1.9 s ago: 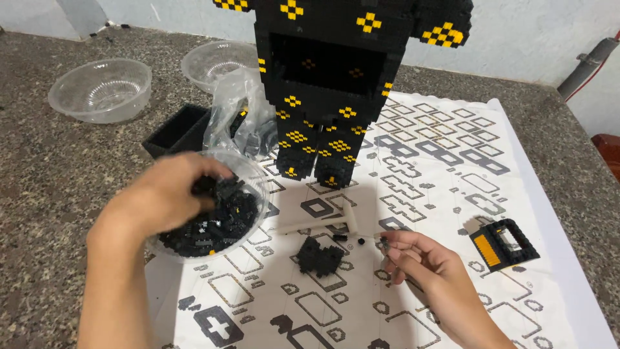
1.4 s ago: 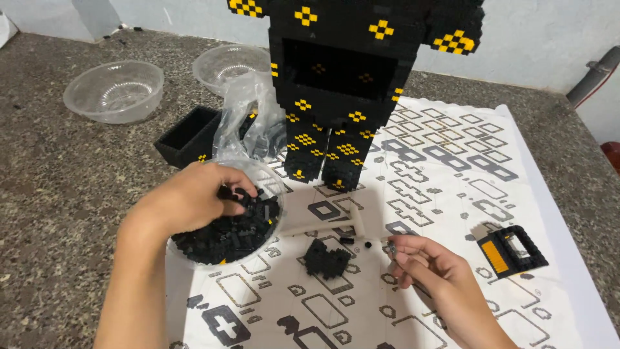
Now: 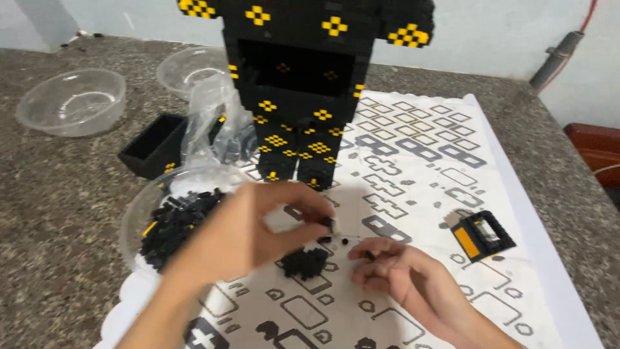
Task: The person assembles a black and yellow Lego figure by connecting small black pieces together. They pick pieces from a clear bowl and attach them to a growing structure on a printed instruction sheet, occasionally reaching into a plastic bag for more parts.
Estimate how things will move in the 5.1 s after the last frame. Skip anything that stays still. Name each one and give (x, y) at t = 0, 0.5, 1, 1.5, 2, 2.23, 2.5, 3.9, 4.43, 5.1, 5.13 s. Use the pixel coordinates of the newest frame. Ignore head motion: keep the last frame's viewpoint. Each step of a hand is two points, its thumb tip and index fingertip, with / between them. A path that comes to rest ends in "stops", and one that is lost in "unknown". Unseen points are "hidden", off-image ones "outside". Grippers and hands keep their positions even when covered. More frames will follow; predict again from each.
small black brick assembly: (369, 256) (372, 253) (376, 249) (379, 246) (373, 257) (372, 253) (371, 253) (374, 250) (376, 239) stops
tiny black brick: (326, 222) (349, 225) (369, 227) (359, 226) (363, 234) (363, 233) (362, 234) (368, 241) hidden hidden hidden
left hand: (325, 232)/(329, 219) (376, 260)/(377, 249) (362, 237)/(368, 222) (358, 229)/(364, 224) (361, 239)/(370, 232) (363, 239)/(370, 232) (363, 241)/(370, 231) (373, 250)/(374, 237) stops
right hand: (391, 273)/(358, 252) (377, 247)/(381, 274) (393, 234)/(373, 247) (385, 250)/(367, 222) (376, 248)/(364, 253) (378, 248)/(368, 249) (376, 250)/(365, 242) (379, 251)/(368, 237) (378, 253)/(372, 233) (382, 250)/(373, 232) (383, 250)/(374, 232)

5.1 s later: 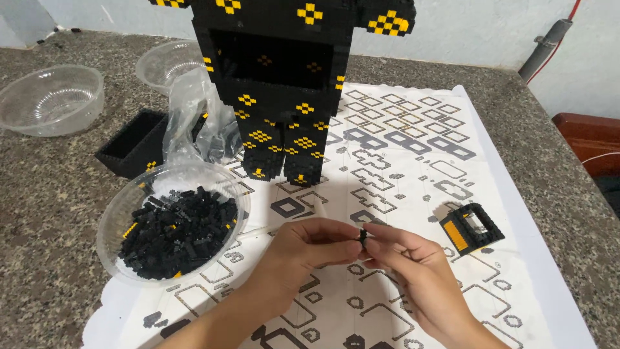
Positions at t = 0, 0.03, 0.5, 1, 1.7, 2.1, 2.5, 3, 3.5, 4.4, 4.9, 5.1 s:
small white plastic hammer: hidden hidden hidden hidden hidden hidden hidden hidden (316, 221) (354, 244) (364, 246) (366, 246)
small black brick assembly: (363, 238) (363, 238) (365, 237) (363, 238) (361, 241) (361, 242) (364, 243) (360, 244) (356, 259) (358, 257) (362, 265) (361, 264)
left hand: (358, 249)/(358, 231) (358, 248)/(358, 230) (356, 243)/(360, 229) (354, 241)/(359, 230) (355, 244)/(356, 237) (356, 245)/(355, 238) (357, 248)/(357, 241) (354, 238)/(354, 237) (314, 225)/(314, 216) (349, 248)/(350, 252) (360, 252)/(358, 257) (364, 255)/(363, 259)
right hand: (369, 245)/(361, 228) (370, 245)/(361, 227) (373, 243)/(365, 225) (371, 244)/(363, 225) (369, 246)/(360, 229) (370, 245)/(357, 230) (362, 259)/(358, 233) (361, 255)/(361, 230) (355, 268)/(352, 254) (363, 260)/(364, 229) (362, 272)/(359, 224) (366, 276)/(359, 223)

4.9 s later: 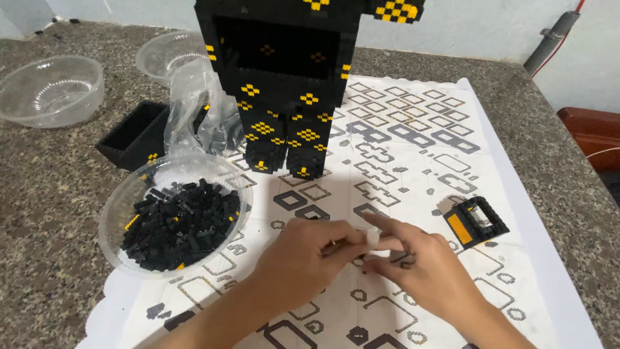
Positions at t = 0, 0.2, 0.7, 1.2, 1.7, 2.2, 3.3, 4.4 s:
small white plastic hammer: (368, 238) (371, 239) (362, 240) (369, 245) (374, 253) hidden (311, 205) (311, 205)
small black brick assembly: (366, 258) (365, 257) (361, 253) (362, 256) (356, 249) (351, 241) (352, 250) (348, 258)
left hand: (364, 245)/(363, 250) (369, 248)/(368, 251) (358, 242)/(358, 246) (358, 243)/(372, 241) (368, 263)/(367, 258) (313, 194)/(324, 177) (338, 233)/(337, 232) (354, 265)/(352, 254)
right hand: (366, 265)/(363, 217) (370, 269)/(363, 216) (368, 265)/(359, 215) (367, 269)/(362, 215) (375, 261)/(359, 218) (370, 249)/(354, 234) (360, 255)/(346, 236) (383, 222)/(371, 221)

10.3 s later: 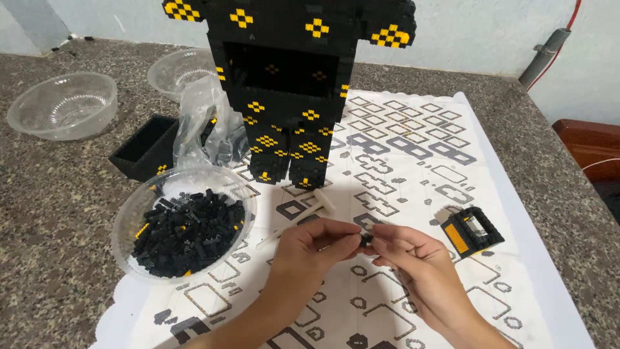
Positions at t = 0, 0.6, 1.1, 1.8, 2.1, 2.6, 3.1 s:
left hand: (356, 240)/(359, 231) (357, 240)/(360, 231) (358, 239)/(360, 231) (357, 239)/(359, 233) (358, 240)/(360, 235) (361, 249)/(365, 246) (359, 249)/(362, 247)

